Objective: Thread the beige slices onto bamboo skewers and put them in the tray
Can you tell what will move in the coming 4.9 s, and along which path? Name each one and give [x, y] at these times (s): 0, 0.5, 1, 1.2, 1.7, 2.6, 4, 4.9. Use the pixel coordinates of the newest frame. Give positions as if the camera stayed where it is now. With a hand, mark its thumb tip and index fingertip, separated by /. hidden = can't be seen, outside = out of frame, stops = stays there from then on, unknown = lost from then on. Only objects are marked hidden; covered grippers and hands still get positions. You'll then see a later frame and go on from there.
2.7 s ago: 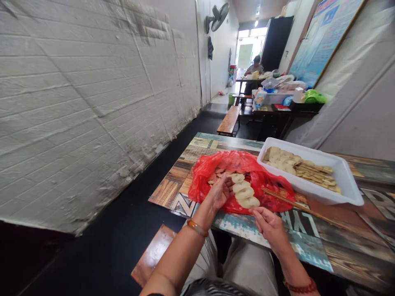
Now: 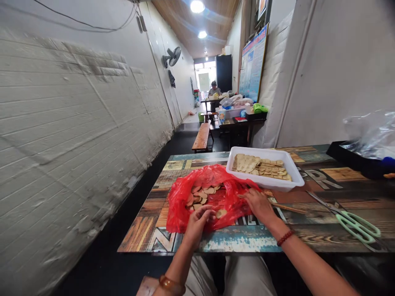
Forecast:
thin bamboo skewer: hidden [235, 206] [230, 216] [230, 212] [212, 200] [210, 180] [229, 206] [226, 202]
left hand: [211, 211]/[213, 209] [227, 207]/[228, 205] [224, 215]/[223, 222] [210, 210]/[208, 217] [179, 204]/[180, 212] [182, 208]/[186, 203] [192, 186]/[193, 191] [203, 184]/[202, 185]
right hand: [247, 197]/[245, 199] [239, 210]/[238, 209] [236, 218]/[236, 217] [239, 215]/[239, 215] unknown

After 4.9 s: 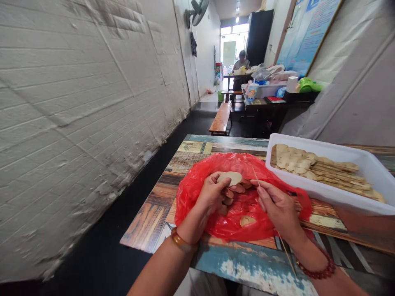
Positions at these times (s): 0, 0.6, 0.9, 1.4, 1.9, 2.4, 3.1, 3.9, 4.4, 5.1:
thin bamboo skewer: [270, 214] [257, 214] [256, 213] [259, 214] [256, 212] stops
oval beige slice: [231, 178] [232, 177] [232, 177] [235, 179] [234, 178] [235, 182] [234, 184] [237, 185] stops
left hand: [233, 179]/[229, 179] [233, 182]/[231, 178] [234, 182]/[232, 177] [239, 182]/[237, 181] [237, 182]/[234, 180] [238, 186]/[234, 182] [234, 184]/[237, 190] [235, 184]/[236, 190] [236, 186]/[237, 193] [237, 184]/[238, 189]
right hand: [258, 192]/[248, 182] [246, 198]/[238, 190] [245, 199]/[236, 188] [246, 197]/[236, 187] [247, 198]/[238, 191] [246, 199]/[237, 195] [245, 199]/[239, 201] stops

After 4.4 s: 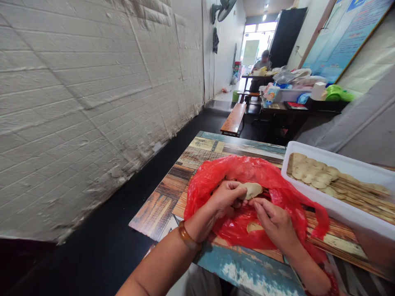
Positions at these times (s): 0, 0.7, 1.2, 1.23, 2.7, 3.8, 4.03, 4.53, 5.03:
thin bamboo skewer: [267, 220] [266, 222] [268, 222] [268, 222] [264, 216] [275, 213] [276, 215] [280, 215] [283, 213]
oval beige slice: [252, 191] [251, 190] [252, 190] [253, 190] [247, 185] [258, 177] [259, 176] [262, 175] [267, 173]
left hand: [249, 189]/[248, 196] [250, 187]/[249, 192] [251, 185]/[253, 187] [251, 185]/[253, 187] [247, 182]/[250, 187] [248, 192]/[251, 194] [243, 186]/[245, 186] [243, 183]/[243, 185] [243, 180]/[243, 183]
right hand: [256, 205]/[249, 206] [256, 203]/[250, 207] [256, 201]/[250, 206] [256, 201]/[249, 206] [255, 203]/[250, 207] [268, 197]/[261, 198] [267, 196]/[261, 197] [271, 195]/[263, 195] unknown

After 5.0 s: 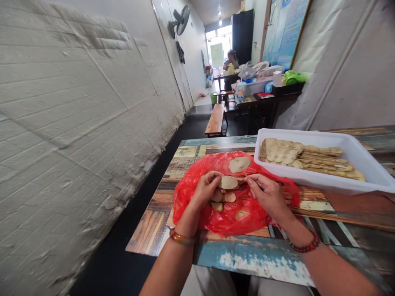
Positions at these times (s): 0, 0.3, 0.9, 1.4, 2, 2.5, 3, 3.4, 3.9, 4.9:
thin bamboo skewer: [257, 197] [258, 195] [256, 195] [256, 196] [255, 196] [254, 197] [253, 197] [251, 197] [243, 206] [242, 205]
oval beige slice: [238, 165] [240, 163] [238, 165] [238, 166] [237, 167] [236, 168] [236, 168] [235, 170] [224, 185] [224, 184]
oval beige slice: hidden hidden hidden hidden [224, 187] [220, 182] [218, 176] [214, 174] [209, 171] [209, 172]
left hand: [221, 177]/[223, 180] [224, 188]/[229, 182] [227, 191]/[232, 185] [228, 193]/[232, 184] [224, 189]/[230, 190] [219, 180]/[222, 180] [217, 179]/[216, 179] [213, 173]/[213, 172] [208, 172]/[206, 169] [209, 173]/[208, 170]

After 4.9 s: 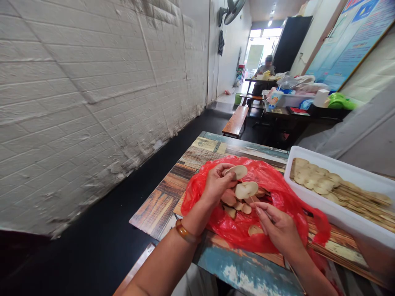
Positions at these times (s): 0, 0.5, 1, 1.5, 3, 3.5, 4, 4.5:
left hand: [237, 173]/[235, 169] [242, 176]/[239, 171] [241, 176]/[237, 168] [242, 178]/[239, 171] [244, 181]/[237, 176] [245, 181]/[237, 176] [245, 181]/[236, 181] [243, 175]/[244, 180]

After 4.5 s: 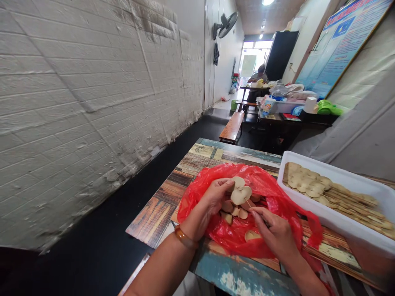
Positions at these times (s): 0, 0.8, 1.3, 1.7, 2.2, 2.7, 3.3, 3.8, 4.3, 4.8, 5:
left hand: [238, 181]/[239, 186] [238, 185]/[239, 189] [237, 183]/[239, 188] [235, 183]/[236, 189] [234, 182]/[234, 186] [236, 184]/[235, 188] [235, 186]/[233, 190] [237, 185]/[239, 186] [240, 187]/[241, 191] [238, 182]/[240, 184] [242, 190]/[240, 186]

